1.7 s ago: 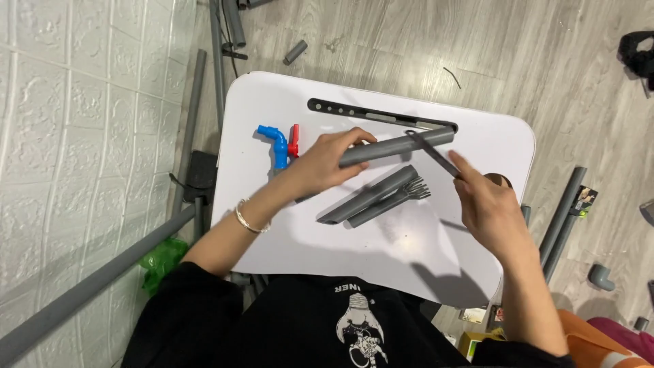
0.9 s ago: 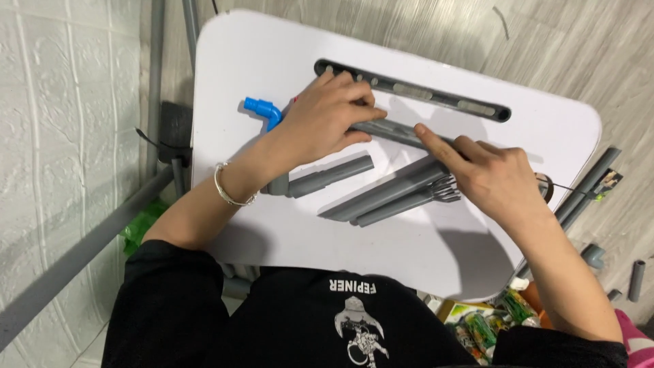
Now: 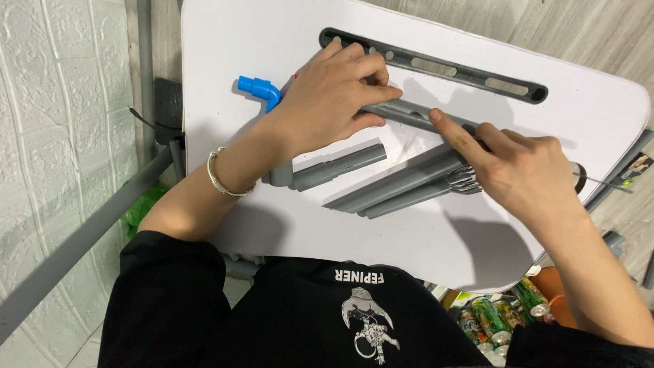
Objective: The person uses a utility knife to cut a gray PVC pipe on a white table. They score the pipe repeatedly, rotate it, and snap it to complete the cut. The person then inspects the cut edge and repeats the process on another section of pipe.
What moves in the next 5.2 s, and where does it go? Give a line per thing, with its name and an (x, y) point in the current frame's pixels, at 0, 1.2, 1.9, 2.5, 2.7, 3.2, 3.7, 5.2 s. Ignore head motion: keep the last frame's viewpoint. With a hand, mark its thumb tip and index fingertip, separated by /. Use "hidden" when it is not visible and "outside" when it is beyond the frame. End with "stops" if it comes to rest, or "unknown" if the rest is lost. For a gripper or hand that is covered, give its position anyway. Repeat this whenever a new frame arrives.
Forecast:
hacksaw blade: (490, 148) (498, 159) (492, 153) (500, 161) (491, 153) (503, 161) (502, 158) (487, 156)
right hand: (508, 137)/(437, 112) (532, 151)/(456, 133) (520, 146)/(443, 134) (528, 153)/(456, 136) (516, 146)/(442, 133) (549, 160)/(463, 135) (542, 153)/(457, 134) (516, 146)/(438, 126)

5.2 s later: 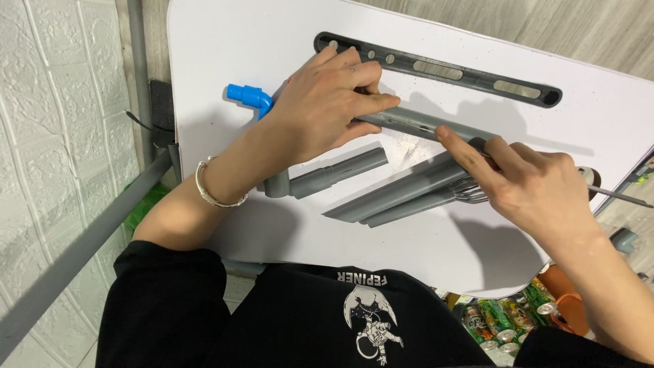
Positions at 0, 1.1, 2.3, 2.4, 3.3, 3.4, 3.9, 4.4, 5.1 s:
hacksaw blade: (496, 160) (490, 160) (494, 163) (494, 161) (504, 171) (491, 164) (492, 166) stops
right hand: (526, 150)/(444, 129) (515, 146)/(434, 135) (511, 146)/(444, 135) (510, 147)/(443, 139) (553, 163)/(457, 142) (525, 151)/(439, 143) (531, 158)/(442, 143) (522, 153)/(449, 136) (505, 154)/(447, 134)

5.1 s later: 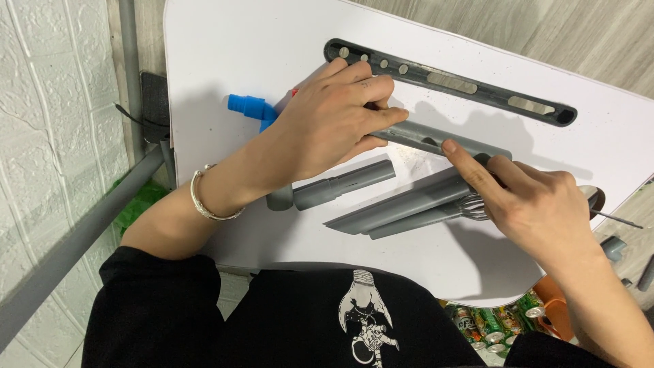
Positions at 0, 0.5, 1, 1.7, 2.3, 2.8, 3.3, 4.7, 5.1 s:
long gray PVC pipe: (429, 138) (428, 140) (430, 136) (601, 75) (626, 71) (623, 96) (550, 149) (463, 90) (469, 91)
hacksaw blade: (501, 176) (512, 182) (525, 189) (518, 186) (648, 166) (568, 210) (569, 229) (538, 185) (544, 181)
left hand: (384, 144)/(398, 115) (384, 144)/(394, 115) (384, 140)/(398, 111) (478, 226)/(505, 87) (495, 244)/(505, 101) (483, 255)/(510, 110) (459, 237)/(488, 134) (425, 153)/(417, 93) (405, 142)/(420, 88)
right hand: (509, 166)/(452, 144) (526, 163)/(464, 151) (577, 186)/(478, 153) (529, 195)/(537, 169) (638, 196)/outside (571, 231)/(570, 165) (562, 243)/(569, 183) (509, 183)/(535, 139) (520, 181)/(540, 135)

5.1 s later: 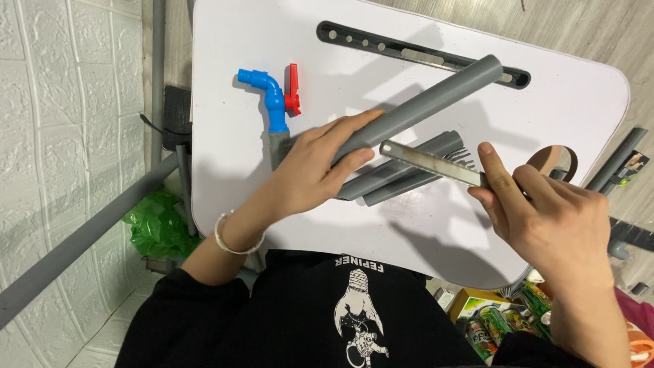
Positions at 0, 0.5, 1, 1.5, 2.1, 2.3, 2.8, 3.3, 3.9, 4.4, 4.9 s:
long gray PVC pipe: (414, 110) (425, 150) (419, 151) (415, 145) (406, 130) (403, 125) (420, 94) (409, 106) (419, 118) (425, 133) (406, 146)
hacksaw blade: (493, 183) (494, 201) (498, 201) (493, 197) (493, 199) (496, 200) (530, 183) (418, 193) (431, 182) (440, 207) (502, 186)
left hand: (369, 152)/(379, 111) (367, 164)/(403, 144) (390, 196)/(390, 143) (395, 189)/(384, 138) (399, 181)/(375, 133) (400, 173)/(371, 126) (386, 164)/(397, 122) (381, 166)/(408, 120) (406, 174)/(423, 126) (417, 188)/(434, 152) (444, 193)/(446, 147)
right hand: (474, 185)/(483, 146) (480, 207)/(477, 164) (473, 209)/(481, 160) (467, 198)/(477, 155) (463, 198)/(476, 159) (462, 197)/(481, 159) (525, 194)/(538, 165) (410, 201)/(433, 153) (428, 182)/(453, 135) (424, 219)/(434, 161) (446, 181)/(467, 152)

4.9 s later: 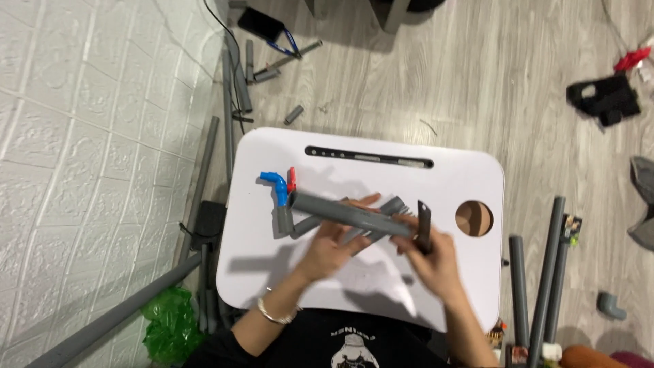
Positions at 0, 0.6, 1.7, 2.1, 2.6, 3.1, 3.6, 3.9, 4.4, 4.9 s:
long gray PVC pipe: (353, 216) (389, 224) (355, 209) (358, 212) stops
hacksaw blade: (424, 237) (461, 208) (417, 205) (452, 227) (441, 240) (446, 241) (450, 239) (450, 239) (448, 240) (442, 244)
left hand: (379, 240)/(371, 209) (363, 247)/(378, 212) (330, 213)/(332, 197) (331, 217)/(332, 203) stops
right hand: (389, 241)/(395, 217) (436, 209)/(436, 200) (421, 221)/(415, 189) (460, 239)/(448, 233) (450, 244)/(452, 245) (450, 241)/(467, 252) (456, 239)/(473, 248) (456, 238)/(470, 247) (451, 241)/(469, 248) (445, 242)/(463, 252)

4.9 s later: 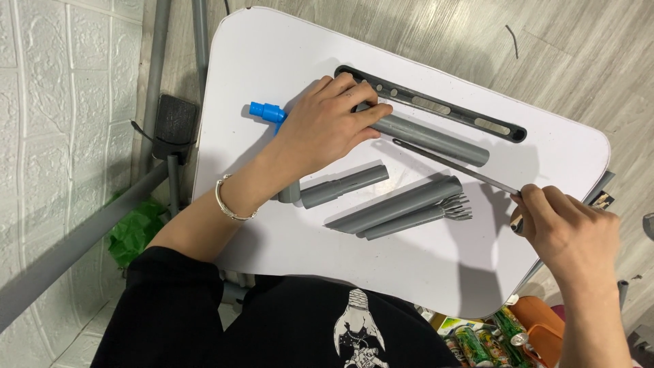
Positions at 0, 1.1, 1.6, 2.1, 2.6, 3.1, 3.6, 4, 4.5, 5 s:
hacksaw blade: (509, 190) (513, 186) (514, 189) (511, 191) (503, 195) (498, 191) (497, 194) (489, 190) (497, 198) (488, 196)
left hand: (380, 132)/(383, 110) (378, 133)/(384, 111) (376, 133)/(383, 111) (376, 134)/(381, 111) (374, 140)/(381, 116) stops
right hand: (517, 191)/(535, 207) (520, 189)/(533, 203) (525, 190)/(535, 205) (523, 193)/(541, 210) (525, 198)/(537, 216) (517, 195)/(528, 207) (508, 198)/(523, 208) (491, 191)/(524, 214) (517, 202)/(526, 213) (503, 196)/(519, 210)

